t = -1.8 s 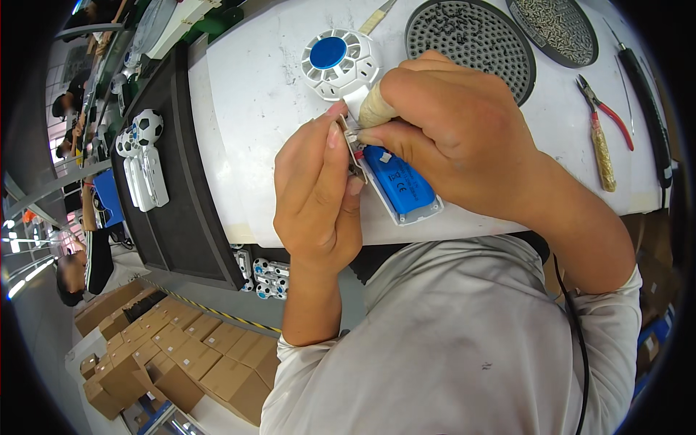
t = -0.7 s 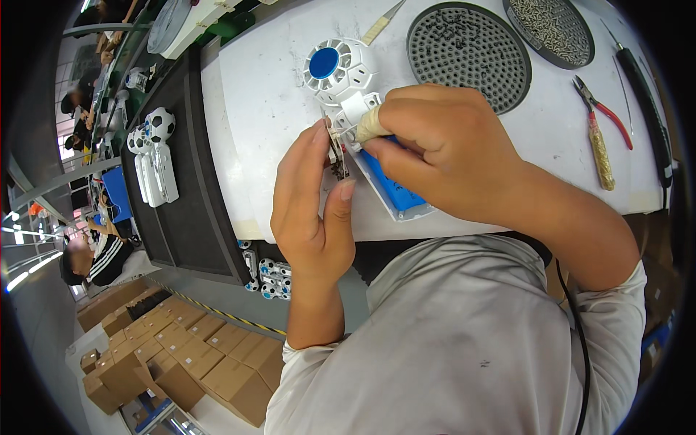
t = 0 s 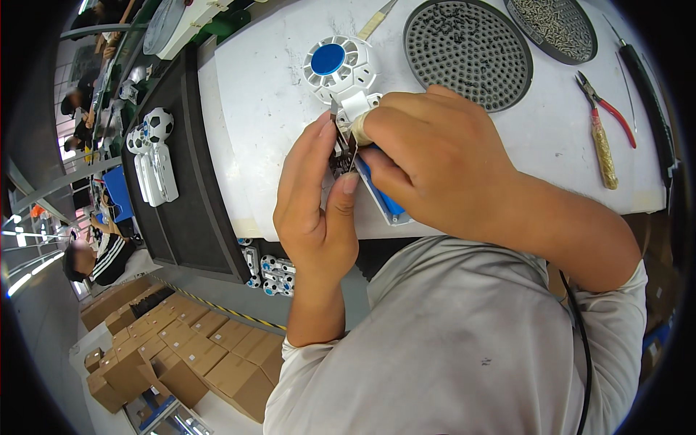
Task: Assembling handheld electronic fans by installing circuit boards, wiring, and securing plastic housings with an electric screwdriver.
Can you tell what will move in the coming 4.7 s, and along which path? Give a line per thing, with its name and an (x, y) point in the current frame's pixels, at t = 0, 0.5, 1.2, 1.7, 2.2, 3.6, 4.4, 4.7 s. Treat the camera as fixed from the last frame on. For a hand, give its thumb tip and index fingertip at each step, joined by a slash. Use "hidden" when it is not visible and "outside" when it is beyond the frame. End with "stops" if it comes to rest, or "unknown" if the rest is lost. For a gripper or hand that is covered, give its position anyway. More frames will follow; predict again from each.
white handheld fan with blue cap: (355, 109) (347, 107) (347, 109) (350, 107) (351, 107) (367, 180) (425, 226) (425, 233)
black circuit board: (341, 150) (329, 145) (336, 156) (344, 155) (339, 152) (395, 252) (459, 296) (457, 305)
left hand: (350, 170)/(328, 125) (334, 170)/(315, 128) (350, 175)/(323, 132) (361, 180)/(330, 136) (355, 180)/(324, 139) (337, 228)/(388, 154) (439, 328)/(446, 227) (450, 341)/(450, 229)
right hand: (378, 152)/(381, 143) (371, 149)/(380, 143) (371, 146)/(377, 147) (375, 149)/(383, 149) (378, 148)/(394, 154) (424, 257)/(437, 243) (464, 296)/(458, 276) (466, 301)/(451, 286)

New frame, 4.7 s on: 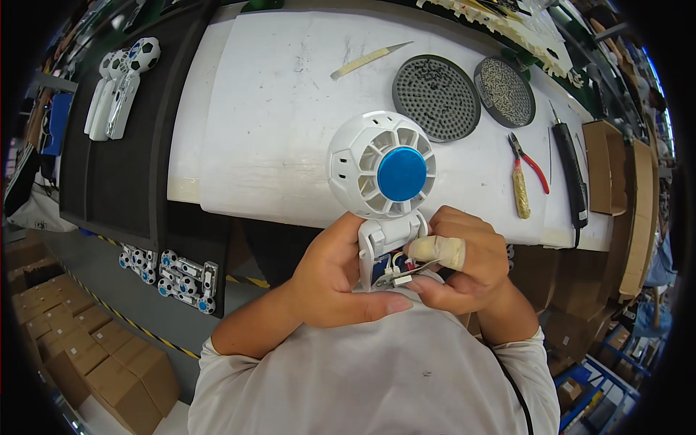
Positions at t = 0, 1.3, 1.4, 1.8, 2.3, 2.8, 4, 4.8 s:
white handheld fan with blue cap: (386, 207) (383, 210) (382, 211) (382, 214) (389, 205) (410, 216) (388, 178) (390, 178)
black circuit board: (408, 273) (411, 270) (406, 273) (407, 270) (412, 271) (412, 278) (391, 231) (410, 225)
left hand: (402, 309)/(405, 208) (405, 301)/(416, 215) (405, 300)/(414, 213) (401, 299)/(414, 222) (396, 293)/(409, 210) (398, 288)/(422, 229) (384, 198)/(409, 177) (395, 213)/(419, 189)
right hand: (410, 277)/(409, 248) (416, 276)/(413, 251) (420, 273)/(415, 251) (415, 273)/(416, 250) (416, 271)/(430, 251) (406, 274)/(410, 223) (375, 269)/(370, 243) (416, 266)/(398, 212)

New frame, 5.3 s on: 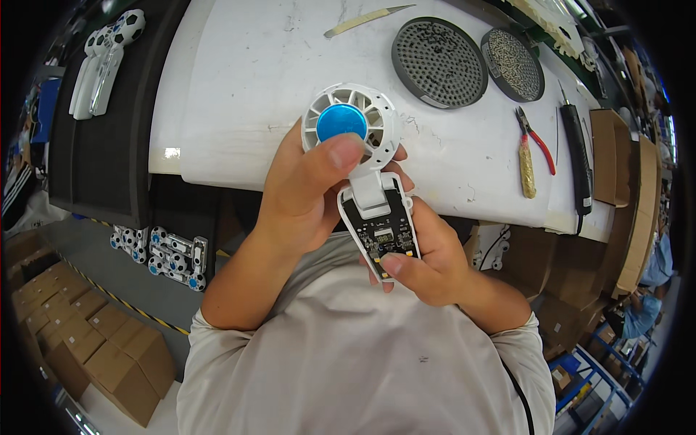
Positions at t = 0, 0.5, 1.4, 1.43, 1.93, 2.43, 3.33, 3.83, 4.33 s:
white handheld fan with blue cap: (364, 179) (349, 181) (356, 180) (356, 180) (358, 179) (356, 182) (421, 286) hidden hidden
black circuit board: (382, 231) (363, 228) (367, 229) (367, 229) (369, 228) (366, 231) hidden hidden hidden
left hand: (353, 141)/(381, 114) (337, 154)/(349, 103) (355, 147)/(357, 106) (356, 148)/(358, 106) unknown
right hand: (384, 258)/(370, 210) (367, 254)/(350, 211) (368, 253)/(351, 203) (368, 253)/(352, 203) (370, 253)/(352, 204) (373, 263)/(349, 208) (397, 306)/(376, 262) (638, 335)/(646, 327) (612, 118)/(602, 75)

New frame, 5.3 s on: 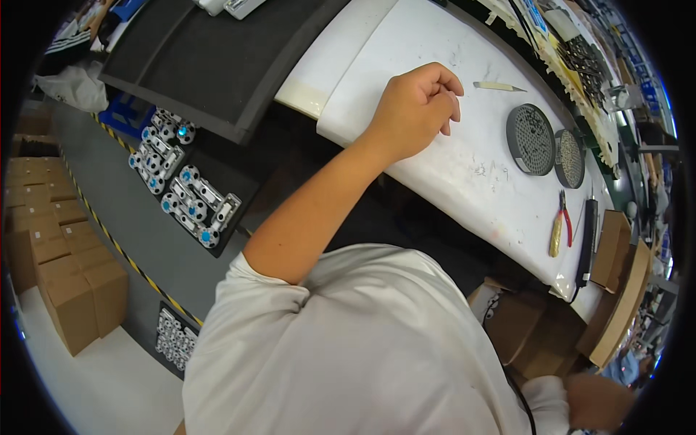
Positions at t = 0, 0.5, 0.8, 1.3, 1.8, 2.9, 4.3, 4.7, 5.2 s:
white handheld fan with blue cap: (661, 308) (657, 315) (540, 297) (513, 222) (490, 202) (480, 136) (535, 39) (519, 60) (525, 74)
black circuit board: hidden hidden hidden (489, 243) (475, 234) (471, 168) (527, 69) (512, 85) (519, 91)
black electric screwdriver: (587, 241) (587, 241) (587, 241) (587, 241) (587, 241) (591, 252) (632, 195) (614, 186) (588, 189)
left hand: (438, 101)/(447, 100) (429, 111)/(441, 119) (461, 165)/(469, 158) (473, 256)/(475, 229) (463, 247)/(464, 216) (483, 187)/(475, 147) (540, 83)/(528, 54) (522, 100)/(516, 68) (533, 104)/(520, 84)
right hand: (570, 280)/(568, 260) (578, 274)/(579, 263) (534, 295)/(541, 274) (554, 228)/(540, 171) (537, 182)/(514, 155) (579, 274)/(597, 256) (650, 197)/(652, 170) (639, 186)/(637, 151) (630, 212)/(628, 159)

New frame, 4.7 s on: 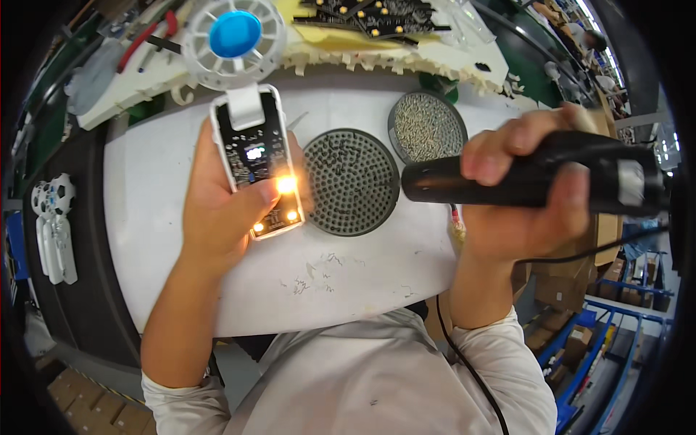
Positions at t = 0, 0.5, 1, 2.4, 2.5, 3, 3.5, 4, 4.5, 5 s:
white handheld fan with blue cap: (246, 109) (266, 121) (267, 130) (284, 134) (285, 135) (283, 136) (329, 162) (345, 171) (336, 169) (336, 170)
black circuit board: (259, 163) (273, 162) (272, 162) (285, 192) (286, 195) (283, 193) (330, 211) (343, 222) (336, 219) (334, 218)
black electric screwdriver: (527, 177) (464, 191) (452, 189) (512, 210) (515, 210) (516, 200) (537, 256) (515, 253) (505, 252) (503, 261)
left hand: (279, 182)/(261, 112) (293, 179)/(282, 127) (293, 167)/(282, 124) (299, 209)/(284, 122) (298, 213)/(285, 124) (295, 209)/(283, 124) (331, 237)/(312, 143) (345, 246)/(315, 148) (339, 250)/(321, 157) (331, 244)/(316, 156)
right hand: (585, 183)/(560, 84) (569, 253)/(545, 121) (564, 262)/(527, 111) (577, 309)/(522, 120) (579, 308)/(531, 118) (580, 298)/(529, 103) (617, 347)/(642, 238) (573, 361)/(591, 264) (557, 371)/(589, 260) (578, 381)/(610, 298)

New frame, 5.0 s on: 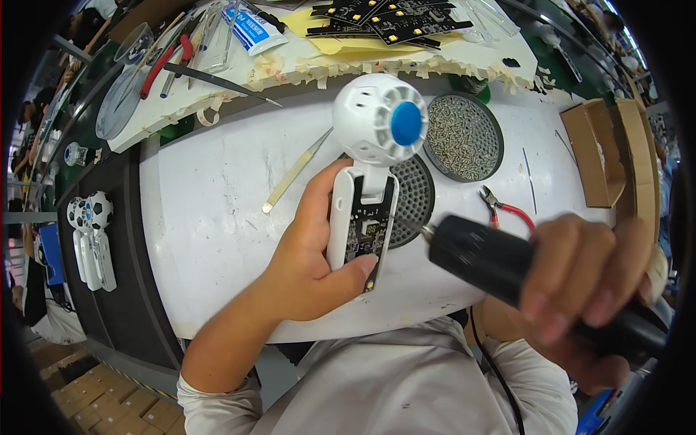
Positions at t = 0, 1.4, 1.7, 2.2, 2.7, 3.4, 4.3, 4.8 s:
white handheld fan with blue cap: (370, 183) (328, 170) (330, 171) (330, 173) (320, 167) (309, 160) (324, 161) (357, 178)
black circuit board: (369, 232) (339, 201) (340, 202) (339, 201) (331, 195) (327, 188) (342, 198) (356, 223)
black electric screwdriver: (538, 281) (520, 252) (513, 277) (497, 283) (499, 298) (502, 252) (505, 234) (515, 228)
left hand: (365, 259)/(350, 168) (348, 230)/(315, 138) (347, 221)/(316, 139) (346, 215)/(316, 137) (332, 205)/(308, 135) (328, 205)/(291, 134) (348, 216)/(305, 136) (364, 226)/(349, 149)
right hand: (596, 412)/(640, 326) (622, 324)/(613, 242) (609, 351)/(608, 268) (593, 369)/(590, 269) (595, 373)/(604, 279) (554, 415)/(614, 247) (606, 340)/(603, 181) (629, 305)/(607, 162)

